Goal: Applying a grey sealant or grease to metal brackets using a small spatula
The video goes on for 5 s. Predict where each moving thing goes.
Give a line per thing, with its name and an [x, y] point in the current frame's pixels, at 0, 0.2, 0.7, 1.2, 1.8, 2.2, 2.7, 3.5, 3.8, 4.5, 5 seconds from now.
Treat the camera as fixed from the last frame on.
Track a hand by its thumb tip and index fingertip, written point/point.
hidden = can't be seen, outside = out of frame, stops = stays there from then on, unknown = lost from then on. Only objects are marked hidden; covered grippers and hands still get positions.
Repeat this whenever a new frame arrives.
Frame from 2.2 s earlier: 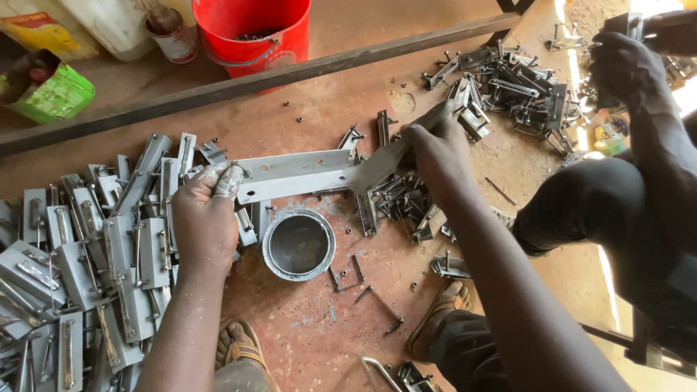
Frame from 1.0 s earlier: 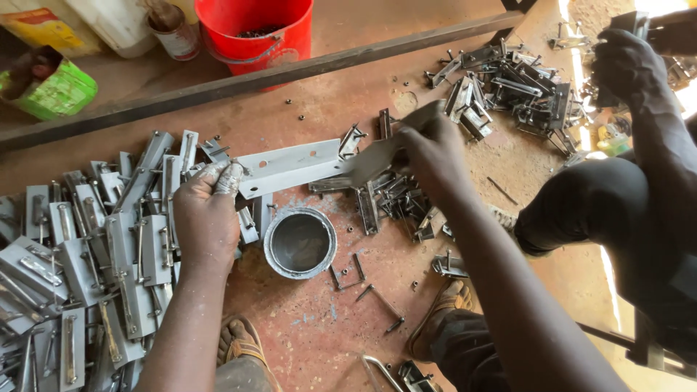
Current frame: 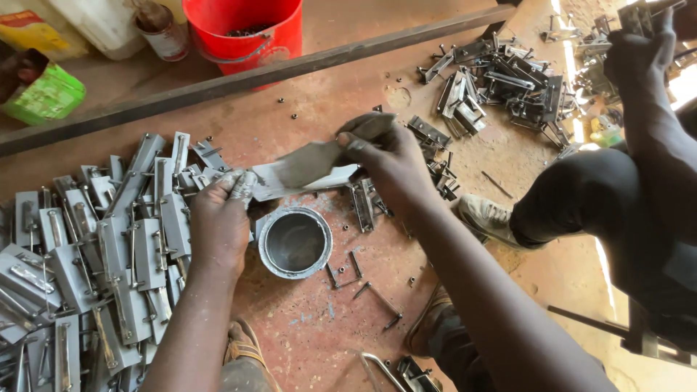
grey metal angle bracket: [294, 183] [281, 166] [296, 212] [285, 188] [269, 220] [291, 182] [313, 205] [260, 171] [273, 172] [303, 191] [294, 197]
paint-covered flat brush: [332, 152] [397, 128] [393, 126] [396, 121] [375, 137] [345, 158] [341, 139] [355, 159] [353, 149] [354, 157] [354, 145]
left hand: [251, 177]/[255, 173] [236, 176]/[243, 170] [260, 198]/[270, 195] [273, 208]/[278, 200] [242, 210]/[248, 205] [245, 181]/[249, 172] [281, 203]/[286, 197] [215, 179]/[206, 166] [226, 181]/[226, 168] [267, 197]/[268, 186] [246, 199]/[246, 189]
right hand: [335, 138]/[341, 132] [394, 115]/[402, 113] [397, 109]/[402, 112] [403, 105]/[407, 110] [384, 114]/[387, 123] [357, 142]/[360, 145] [354, 118]/[355, 122] [363, 137]/[365, 135] [368, 124]/[369, 128] [353, 142]/[349, 144] [356, 126]/[359, 132]

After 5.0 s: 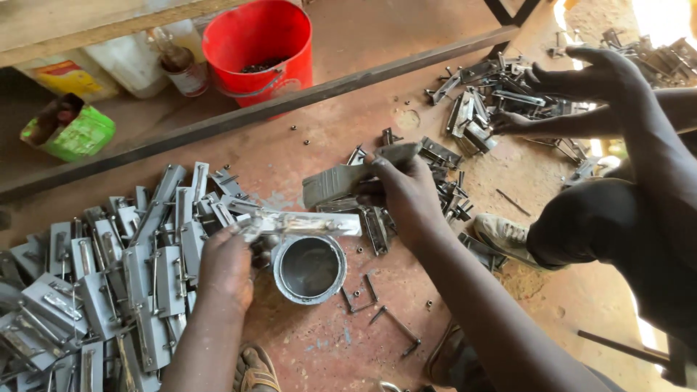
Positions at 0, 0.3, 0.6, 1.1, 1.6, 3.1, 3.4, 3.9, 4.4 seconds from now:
grey metal angle bracket: [305, 224] [291, 219] [277, 214] [311, 228] [301, 218] [320, 219] [280, 207] [319, 219] [332, 247]
paint-covered flat brush: [362, 174] [336, 200] [326, 197] [319, 197] [344, 186] [344, 191] [366, 181] [352, 190] [345, 201]
left hand: [259, 228]/[259, 218] [258, 223]/[253, 219] [253, 220]/[254, 216] [274, 229]/[280, 223] [264, 220]/[265, 213] [270, 223]/[273, 216] [234, 211]/[236, 211] [261, 216]/[263, 212] [299, 228]/[304, 223]
right hand: [362, 156]/[366, 161] [332, 193]/[334, 197] [328, 184]/[330, 190] [317, 183]/[318, 195] [341, 172]/[343, 180] [349, 174]/[350, 177] [371, 170]/[373, 169] [352, 176]/[354, 177] [350, 188]/[349, 187]

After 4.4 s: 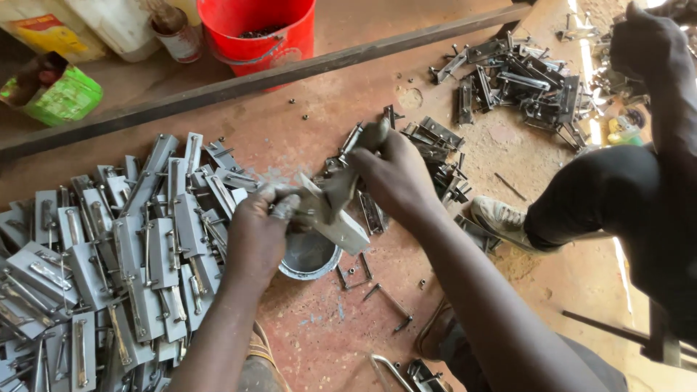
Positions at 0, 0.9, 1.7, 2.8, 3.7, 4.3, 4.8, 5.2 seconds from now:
grey metal angle bracket: [334, 221] [276, 204] [296, 206] [297, 197] [296, 203] [299, 210] [302, 216] [303, 209]
paint-covered flat brush: [351, 174] [387, 192] [403, 295] [377, 209] [356, 210] [348, 213] [342, 214] [357, 209]
square metal U-bolt: [356, 280] [356, 280] [361, 269] [337, 196] [324, 213] [320, 222] [317, 229] [322, 215]
left hand: [301, 200]/[306, 195] [228, 191]/[236, 181] [259, 185]/[267, 187] [259, 176]/[264, 175] [267, 181]/[273, 179] [270, 183]/[274, 182] stops
right hand: [356, 161]/[355, 160] [366, 182]/[368, 182] [368, 293]/[367, 285] [345, 189]/[336, 189] [335, 216]/[329, 206] [332, 225]/[313, 189] [315, 223]/[305, 214] [320, 214]/[317, 192]

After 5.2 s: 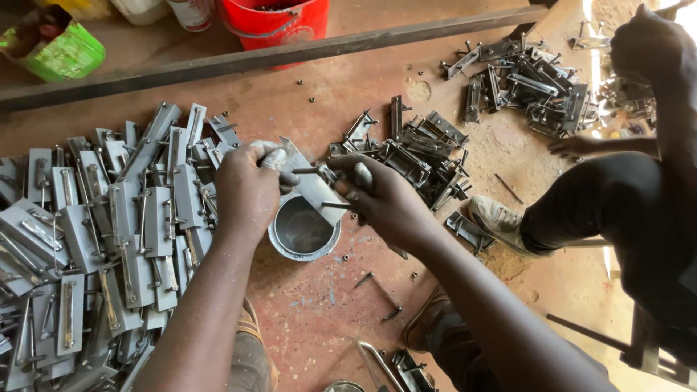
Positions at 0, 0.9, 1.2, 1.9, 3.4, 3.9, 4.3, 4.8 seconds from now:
grey metal angle bracket: [311, 183] [317, 185] [318, 174] [313, 155] [331, 156] [346, 230] [333, 221] [350, 162]
paint-covered flat brush: [368, 185] [348, 195] [356, 186] [391, 225] [411, 217] [378, 192] [367, 197] [370, 229]
square metal U-bolt: [335, 185] [315, 212] [317, 208] [318, 185] [332, 168] [347, 205] hidden hidden
left hand: [282, 154]/[290, 154] [282, 152]/[288, 153] [281, 147]/[288, 146] [263, 142]/[267, 139] [289, 154]/[296, 154] [321, 219]/[334, 234] [313, 200]/[323, 189] [339, 185]/[348, 207]
right hand: [332, 187]/[330, 165] [310, 240]/[327, 162] [316, 223]/[338, 149] [321, 193]/[363, 142] [348, 174]/[384, 143] [370, 196]/[341, 183] [347, 213]/[344, 215] [359, 178]/[350, 177]

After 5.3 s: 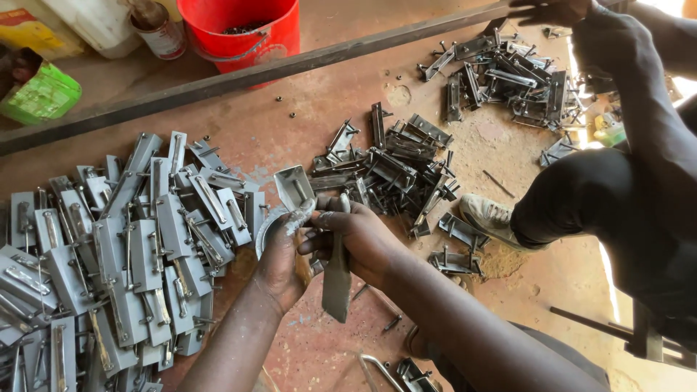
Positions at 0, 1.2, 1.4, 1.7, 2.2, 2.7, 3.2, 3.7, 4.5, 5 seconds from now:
grey metal angle bracket: [296, 192] [275, 250] [280, 244] [278, 241] [287, 180] [226, 159] [217, 158] [225, 161] [333, 236] [241, 184]
paint-covered flat brush: [339, 259] [316, 227] [329, 224] [333, 213] [396, 141] [360, 180] [363, 169] [360, 179] [363, 171] [336, 239]
square metal U-bolt: hidden hidden hidden hidden hidden [254, 149] [250, 141] [255, 146] [354, 235] [265, 184]
left hand: [316, 202]/[321, 217] [284, 253]/[244, 265] [288, 250]/[242, 261] [282, 238]/[253, 258] [309, 214]/[302, 188] [271, 204]/[193, 147] [282, 189]/[180, 132] [261, 200]/[199, 149] [328, 283]/[322, 213] [257, 235]/[217, 193]
right hand: [308, 219]/[303, 210] [316, 216]/[316, 219] [322, 219]/[325, 213] [335, 211]/[339, 206] [429, 109]/[406, 140] [376, 148]/[382, 169] [377, 143]/[380, 162] [368, 155]/[375, 170] [367, 149]/[373, 161] [334, 236]/[335, 230]

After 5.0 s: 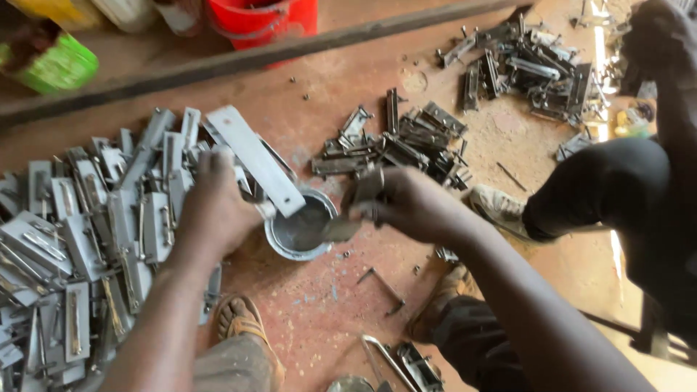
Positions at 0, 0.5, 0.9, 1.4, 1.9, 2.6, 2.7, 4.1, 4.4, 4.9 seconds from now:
grey metal angle bracket: [256, 160] [272, 149] [267, 140] [298, 148] [311, 164] [316, 159] [316, 163] [318, 167] [318, 167] [324, 172]
paint-covered flat brush: [351, 218] [373, 171] [377, 247] [385, 271] [387, 276] [403, 182] [414, 161] [379, 178] [383, 177] [385, 173]
square metal U-bolt: [280, 161] [298, 150] [286, 131] [316, 135] [331, 162] hidden hidden hidden hidden hidden
square metal U-bolt: [386, 285] [386, 285] [386, 285] [386, 285] [382, 290] [376, 162] [379, 130] [340, 156] [340, 159] [347, 151]
left hand: [271, 212]/[233, 168] [293, 196]/[248, 157] [298, 179]/[243, 144] [320, 198]/[271, 143] [332, 212]/[287, 166] [321, 209]/[297, 148] [319, 211]/[297, 151] [313, 219]/[298, 164] stops
right hand: [349, 214]/[350, 209] [366, 198]/[372, 190] [370, 263]/[379, 262] [389, 277]/[389, 277] [387, 287]/[393, 284] [385, 175]/[398, 171] [386, 155]/[396, 145] [347, 167]/[353, 158] [348, 170]/[348, 158] [356, 163]/[359, 153]

